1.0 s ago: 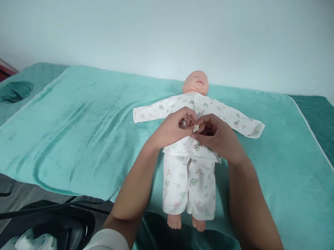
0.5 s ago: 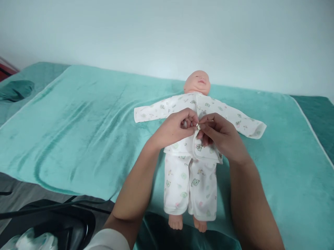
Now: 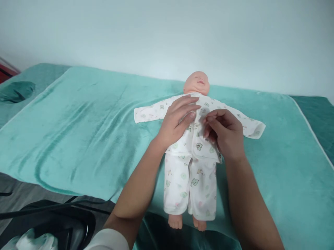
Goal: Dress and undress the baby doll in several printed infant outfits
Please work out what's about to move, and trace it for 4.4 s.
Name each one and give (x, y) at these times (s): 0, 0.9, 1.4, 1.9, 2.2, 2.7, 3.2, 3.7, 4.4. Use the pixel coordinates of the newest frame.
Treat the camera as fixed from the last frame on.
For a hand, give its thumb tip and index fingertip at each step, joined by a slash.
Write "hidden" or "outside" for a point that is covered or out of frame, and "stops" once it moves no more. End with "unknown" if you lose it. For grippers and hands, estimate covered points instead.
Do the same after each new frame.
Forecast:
left hand: (196, 114)/(201, 110) (196, 106)/(201, 93) (195, 105)/(199, 95) (170, 110)/(171, 100) (151, 125)/(145, 112) (151, 153)/(151, 142) (173, 216)/(173, 207) (171, 205)/(173, 206) (161, 208)/(161, 202)
right hand: (207, 117)/(208, 118) (199, 118)/(199, 103) (198, 109)/(195, 100) (218, 112)/(217, 103) (236, 127)/(245, 118) (229, 168)/(236, 153) (212, 224)/(212, 215) (191, 216)/(191, 207) (212, 234)/(212, 224)

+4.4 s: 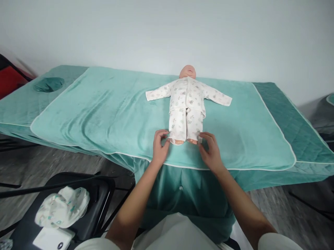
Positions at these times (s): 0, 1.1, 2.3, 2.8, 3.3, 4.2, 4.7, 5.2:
left hand: (169, 139)/(169, 134) (176, 96)/(175, 95) (162, 97)/(155, 92) (156, 97)/(150, 93) (172, 105)/(175, 105) (170, 113)/(170, 117) stops
right hand: (199, 144)/(198, 136) (200, 97)/(200, 98) (230, 95)/(224, 92) (226, 104)/(232, 98) (202, 118)/(202, 107) (185, 137)/(186, 132) (185, 134)/(185, 133) (191, 138)/(188, 134)

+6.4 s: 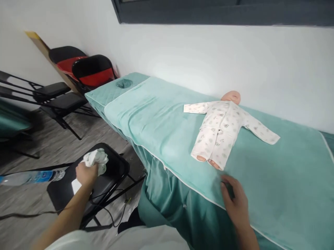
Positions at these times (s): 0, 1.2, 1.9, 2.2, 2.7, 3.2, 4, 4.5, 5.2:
crumpled white outfit with teal prints: (96, 160) (281, 169) (283, 172) stops
left hand: (100, 163)/(91, 166) (219, 108)/(223, 106) (225, 102)/(230, 102) (224, 102)/(230, 101) (225, 102)/(231, 101) (224, 101)/(230, 101) (223, 102)/(232, 103) (224, 102)/(232, 102) (223, 104)/(229, 105)
right hand: (221, 184)/(221, 178) (276, 163)/(296, 157) (232, 104)/(231, 103) (233, 104)/(230, 103) (233, 104)/(229, 103) (232, 103)/(227, 103) (231, 105)/(231, 101) stops

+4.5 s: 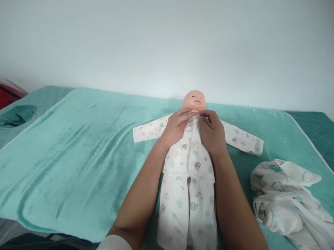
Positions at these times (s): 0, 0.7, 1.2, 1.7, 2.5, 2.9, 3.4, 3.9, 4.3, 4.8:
left hand: (188, 117)/(200, 115) (187, 122)/(197, 121) (192, 129)/(197, 125) (190, 129)/(196, 124) (191, 128)/(192, 127) (191, 128)/(192, 127) (191, 129)/(198, 129) (188, 131)/(196, 130) (188, 139)/(194, 144) (194, 149)/(191, 148)
right hand: (203, 120)/(199, 114) (202, 124)/(197, 118) (202, 137)/(199, 131) (200, 137)/(192, 129) (194, 140)/(189, 129) (195, 139)/(194, 130) (201, 138)/(198, 132) (205, 135)/(203, 138) (202, 139)/(198, 145) (195, 147)/(195, 148)

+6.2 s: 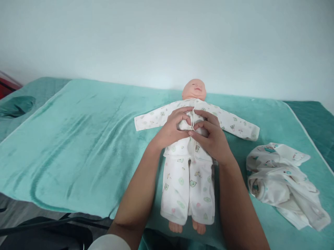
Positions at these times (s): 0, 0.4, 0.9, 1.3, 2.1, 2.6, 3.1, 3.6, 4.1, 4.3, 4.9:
baby doll: (190, 144) (190, 144) (190, 144) (190, 144) (190, 141) (194, 145) (202, 146) (194, 149) (197, 147) (197, 147) (193, 144)
white printed baby shirt: (192, 128) (192, 129) (195, 126) (193, 126) (194, 123) (189, 126) (183, 132) (189, 130) (197, 129) (198, 130) (207, 132)
white printed baby pants: (188, 189) (188, 189) (188, 189) (188, 189) (188, 189) (192, 168) (198, 171) (192, 170) (194, 166) (194, 166) (189, 164)
left hand: (194, 132)/(192, 127) (194, 131)/(191, 130) (140, 106)/(141, 111) (173, 111)/(173, 108) (158, 108)/(160, 109) (155, 109)/(159, 108) (150, 115)/(148, 106) (166, 117)/(167, 106) (170, 115)/(173, 104) (199, 118)/(205, 113) (220, 117)/(222, 114)
right hand: (190, 132)/(193, 132) (189, 134)/(193, 132) (244, 120)/(246, 121) (212, 117)/(211, 108) (172, 111)/(171, 109) (169, 114)/(168, 111) (180, 107)/(179, 104) (182, 104)/(180, 100) (226, 119)/(223, 111) (230, 117)/(227, 111) (229, 117)/(225, 115)

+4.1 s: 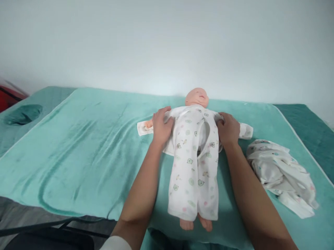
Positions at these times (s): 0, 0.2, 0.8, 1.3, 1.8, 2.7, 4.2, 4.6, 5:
baby doll: (197, 148) (197, 148) (192, 146) (186, 144) (184, 140) (191, 145) stops
white printed baby shirt: (196, 132) (196, 132) (204, 134) (206, 135) (207, 133) (200, 131) stops
white printed baby pants: (195, 165) (195, 165) (190, 165) (185, 164) (184, 162) (190, 166) (189, 164) (190, 166) (191, 168)
left hand: (171, 119)/(173, 109) (197, 120)/(202, 117) (216, 120)/(218, 117) (215, 121)/(216, 121) (207, 111)/(210, 109) (205, 114)/(204, 107) (177, 118)/(177, 117) (177, 124)/(178, 123) (175, 144)/(175, 145)
right hand: (222, 121)/(219, 114) (225, 120)/(223, 114) (225, 119)/(221, 118) (226, 119)/(222, 120) (232, 120)/(229, 119) (218, 116)/(215, 110) (216, 122)/(224, 135) (202, 144)/(211, 143) (204, 137)/(215, 144)

